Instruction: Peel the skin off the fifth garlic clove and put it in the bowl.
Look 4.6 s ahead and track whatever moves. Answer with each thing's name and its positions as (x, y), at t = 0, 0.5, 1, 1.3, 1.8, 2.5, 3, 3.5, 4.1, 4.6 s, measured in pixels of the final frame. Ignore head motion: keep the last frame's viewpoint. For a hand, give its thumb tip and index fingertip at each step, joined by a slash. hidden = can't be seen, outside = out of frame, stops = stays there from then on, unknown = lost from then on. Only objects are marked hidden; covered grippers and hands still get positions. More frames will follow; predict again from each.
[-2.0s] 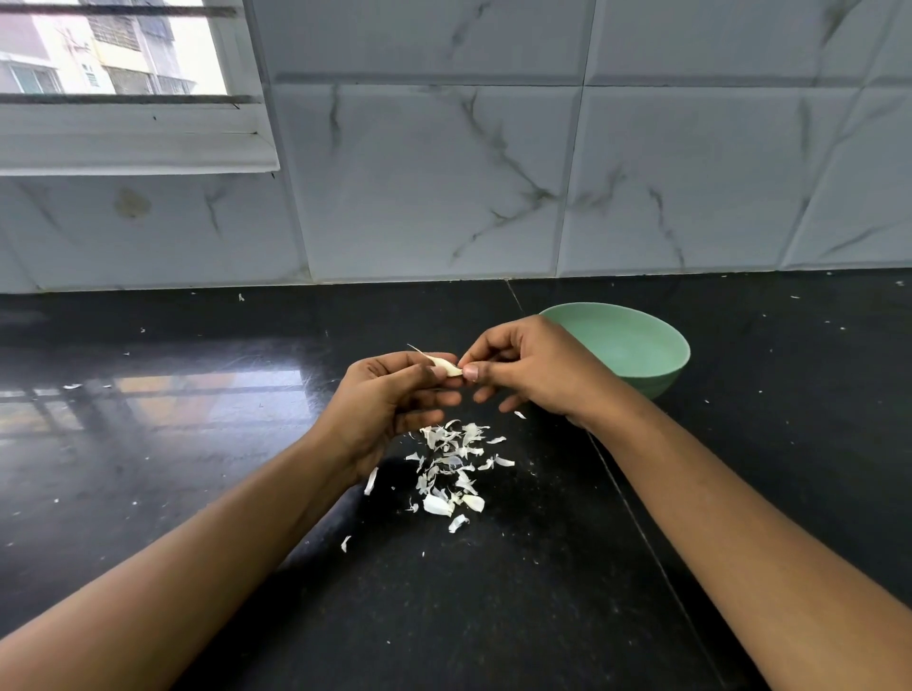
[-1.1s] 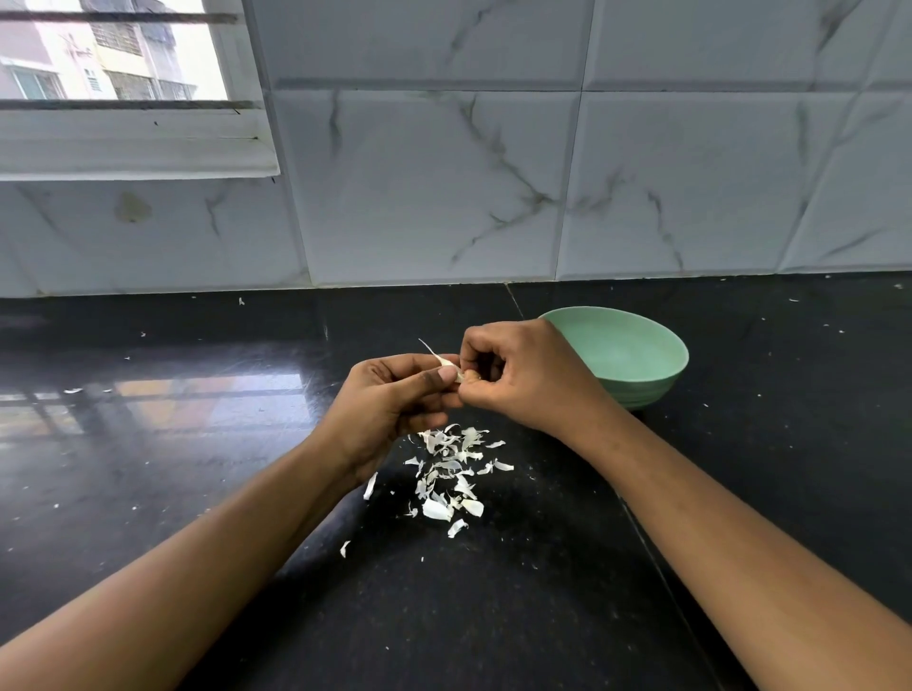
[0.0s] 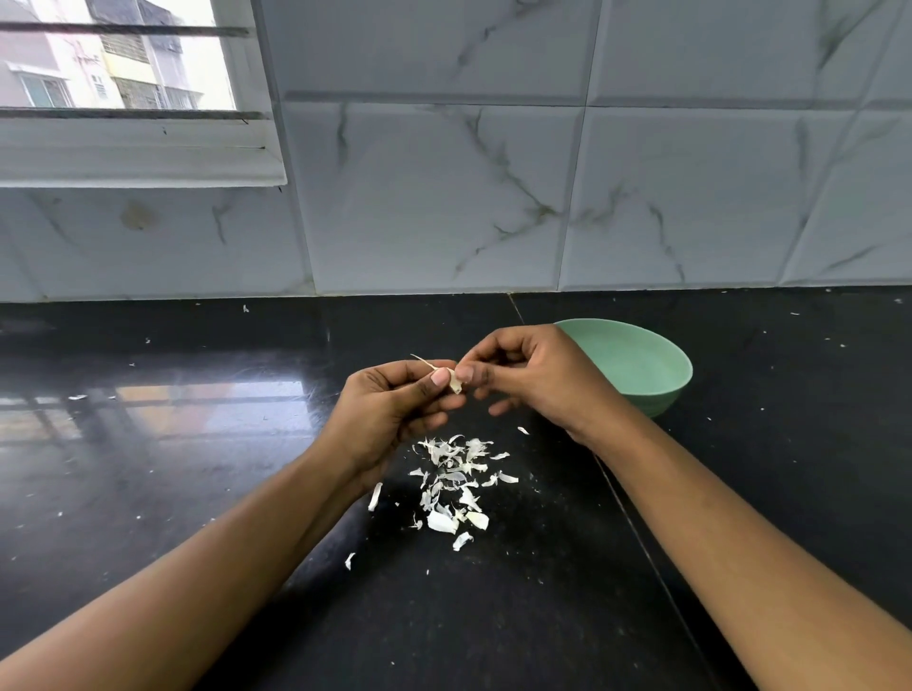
small flake of garlic skin: hidden hidden (474, 378) (469, 411) (322, 361) stops
left hand: (449, 376)/(460, 373) (450, 380)/(461, 377) (440, 376)/(445, 370) (438, 375)/(444, 370) (445, 377)/(444, 380) (458, 389)/(441, 388) (453, 393)/(444, 390) (465, 394)/(441, 380) (437, 383)/(439, 380) (447, 381)/(453, 376)
right hand: (457, 370)/(461, 371) (460, 367)/(465, 373) (471, 377)/(485, 377) (476, 412)/(474, 409) (462, 415)/(480, 405) (461, 387)/(465, 397) (445, 388)/(470, 402) (464, 378)/(467, 379) (453, 374)/(454, 378) (453, 369)/(455, 383)

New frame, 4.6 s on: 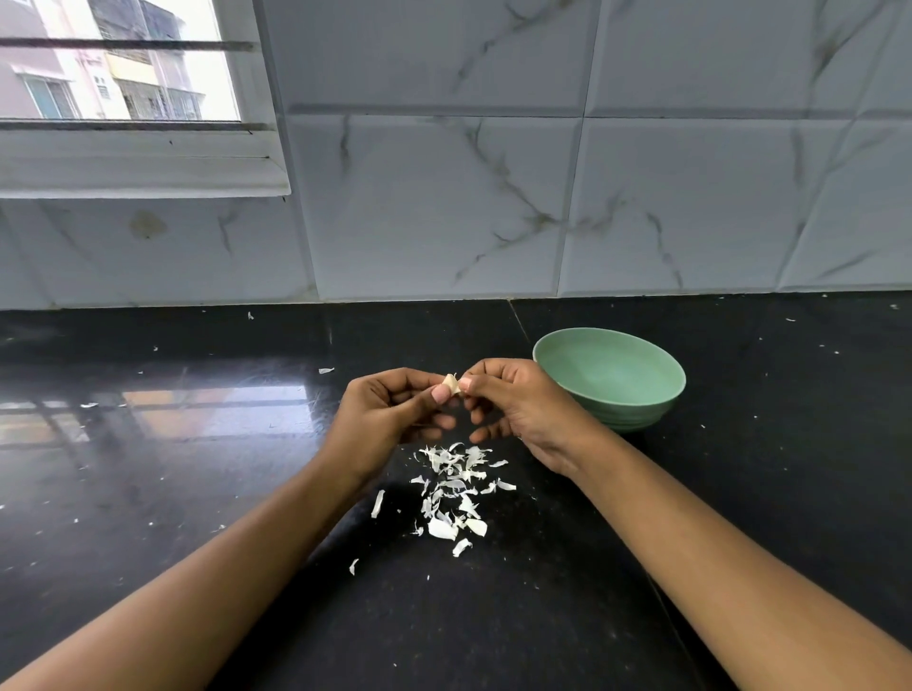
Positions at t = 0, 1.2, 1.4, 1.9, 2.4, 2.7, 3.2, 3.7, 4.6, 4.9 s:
garlic clove: (450, 385) (433, 398) (433, 398) (352, 344) (318, 350) (397, 373) (425, 387) (461, 403) (470, 414) (467, 409)
left hand: (447, 393)/(453, 387) (434, 395)/(435, 404) (434, 394)/(435, 405) (351, 342)/(356, 348) (319, 344)/(323, 352) (393, 369)/(397, 379) (425, 388)/(427, 395) (455, 403)/(462, 409) (465, 413)/(471, 422) (462, 409)/(470, 419)
right hand: (453, 380)/(455, 394) (483, 411)/(461, 420) (458, 416)/(473, 418) (416, 355)/(385, 354) (402, 406)/(363, 413) (510, 416)/(469, 410) (475, 449)/(459, 417) (472, 406)/(461, 370) (477, 411)/(484, 414) (480, 411)/(484, 411)

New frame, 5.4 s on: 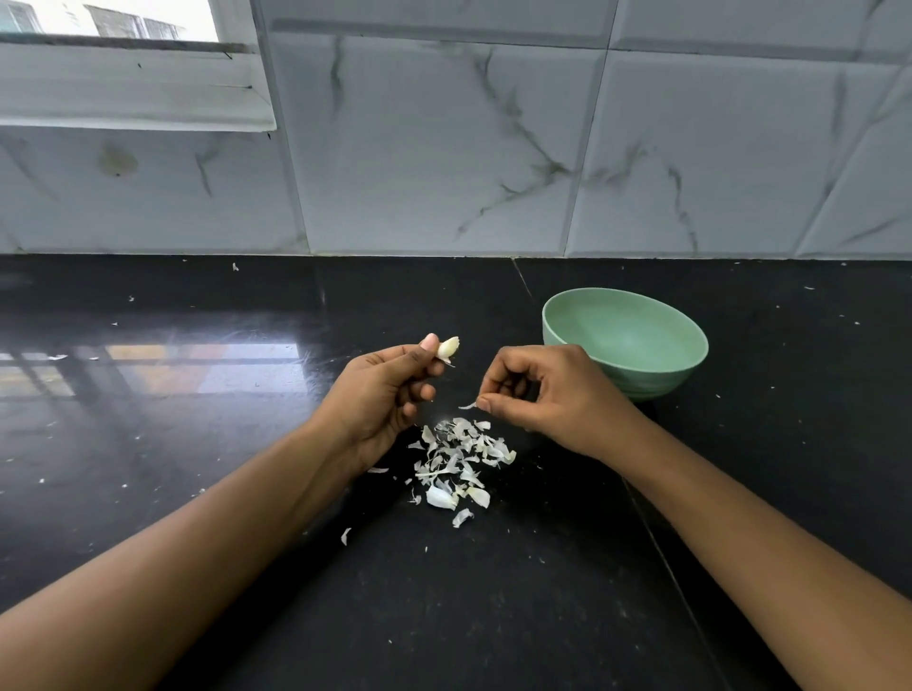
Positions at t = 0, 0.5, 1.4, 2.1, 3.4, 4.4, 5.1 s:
garlic clove: (447, 348) (463, 365) (480, 379) (483, 371) (483, 377) (458, 355) (468, 371)
left hand: (437, 338)/(440, 360) (457, 363)/(461, 366) (474, 370)/(471, 372) (471, 357)/(474, 368) (484, 396)/(483, 374) (454, 370)/(463, 358) (464, 382)/(471, 369)
right hand: (475, 405)/(486, 402) (483, 378)/(472, 373) (486, 365)/(482, 378) (486, 371)/(489, 359) (481, 375)/(479, 383) (475, 402)/(482, 406) (484, 379)/(485, 374)

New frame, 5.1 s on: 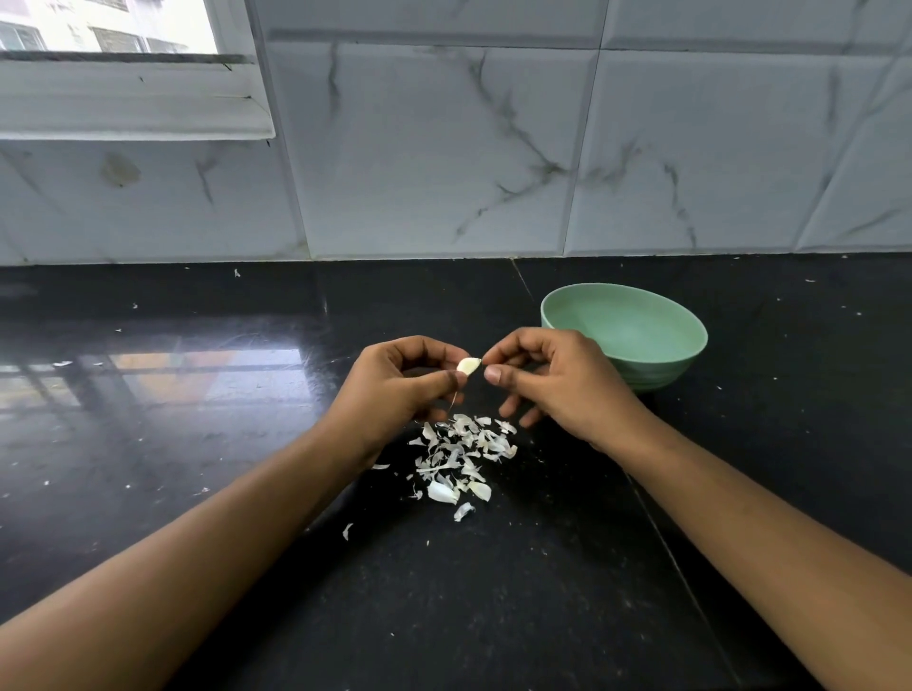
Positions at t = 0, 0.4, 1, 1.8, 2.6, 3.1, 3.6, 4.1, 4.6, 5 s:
garlic clove: (467, 366) (475, 377) (479, 372) (474, 373) (487, 376) (474, 357) stops
left hand: (463, 378)/(470, 364) (472, 384)/(480, 374) (480, 384)/(479, 367) (465, 380)/(474, 366) (473, 372)/(496, 368) (466, 350)/(479, 368) (470, 352)/(478, 380) (466, 350)/(477, 366) stops
right hand: (483, 374)/(484, 368) (490, 373)/(488, 381) (487, 370)/(487, 381) (484, 376)/(485, 381) (495, 371)/(499, 381) (474, 368)/(484, 311) (475, 371)/(488, 323) (473, 366)/(492, 315) (476, 363)/(501, 315) (474, 362)/(501, 314)

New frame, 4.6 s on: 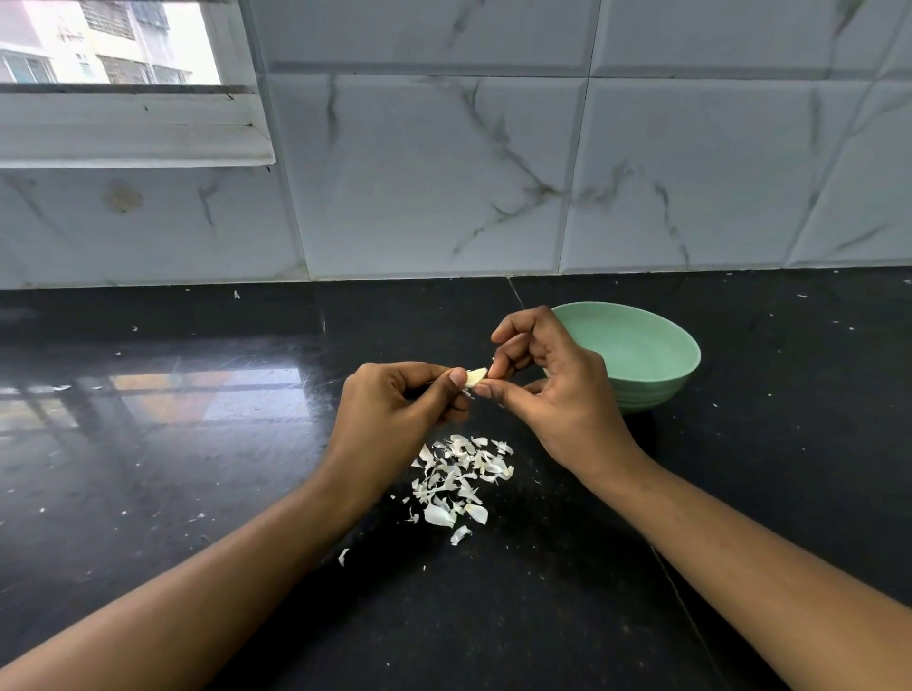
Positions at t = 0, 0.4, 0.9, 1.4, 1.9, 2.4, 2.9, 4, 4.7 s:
left hand: (464, 372)/(475, 384) (462, 370)/(473, 382) (460, 372)/(470, 387) (458, 370)/(467, 387) (449, 367)/(462, 392) (446, 366)/(460, 380) (459, 378)/(463, 382) (476, 430)/(473, 417) (463, 400)/(466, 391)
right hand: (471, 385)/(495, 338) (469, 383)/(494, 336) (477, 382)/(493, 342) (476, 378)/(491, 344) (458, 410)/(483, 366) (482, 407)/(488, 388) (470, 386)/(469, 385) (485, 368)/(485, 393) (486, 372)/(487, 387)

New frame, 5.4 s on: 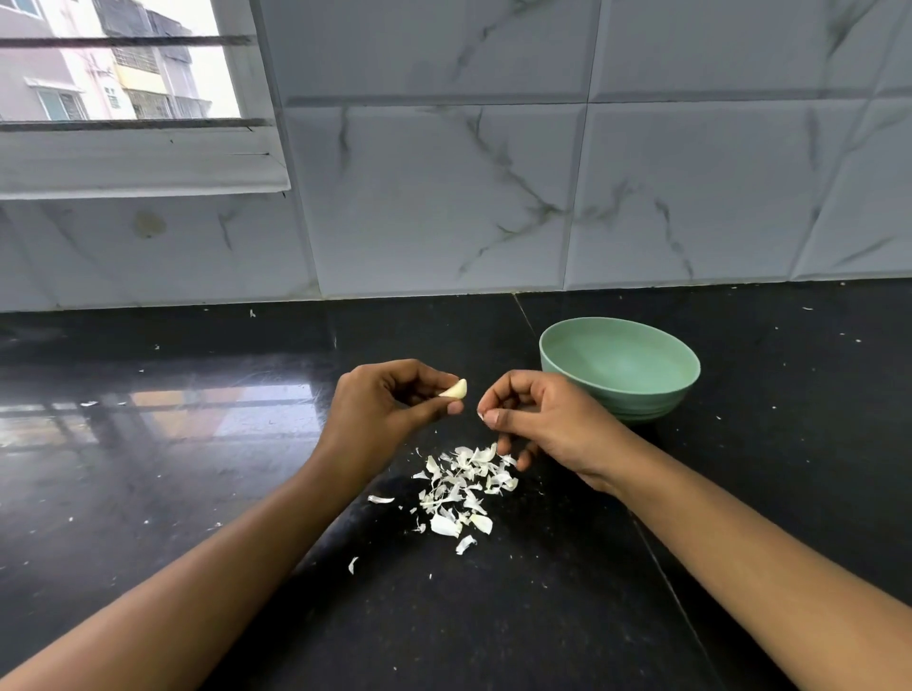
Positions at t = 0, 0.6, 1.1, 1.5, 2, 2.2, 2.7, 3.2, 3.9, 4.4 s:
garlic clove: (455, 390) (471, 415) (483, 400) (483, 397) (466, 388) (466, 389) (470, 394) (480, 398) (462, 379) (469, 391)
left hand: (463, 408)/(459, 384) (487, 429)/(475, 413) (466, 395)/(464, 412) (473, 402)/(483, 398) (465, 401)/(465, 385) (464, 402)/(464, 386) (472, 411)/(463, 394) (473, 409)/(474, 401) (456, 390)/(454, 376) (467, 410)/(461, 390)
right hand: (481, 416)/(480, 414) (474, 406)/(470, 406) (477, 404)/(484, 396) (477, 415)/(491, 393) (477, 406)/(502, 413) (494, 384)/(488, 395) (486, 397)/(508, 409) (469, 409)/(467, 387) (488, 410)/(483, 406) (487, 422)/(481, 402)

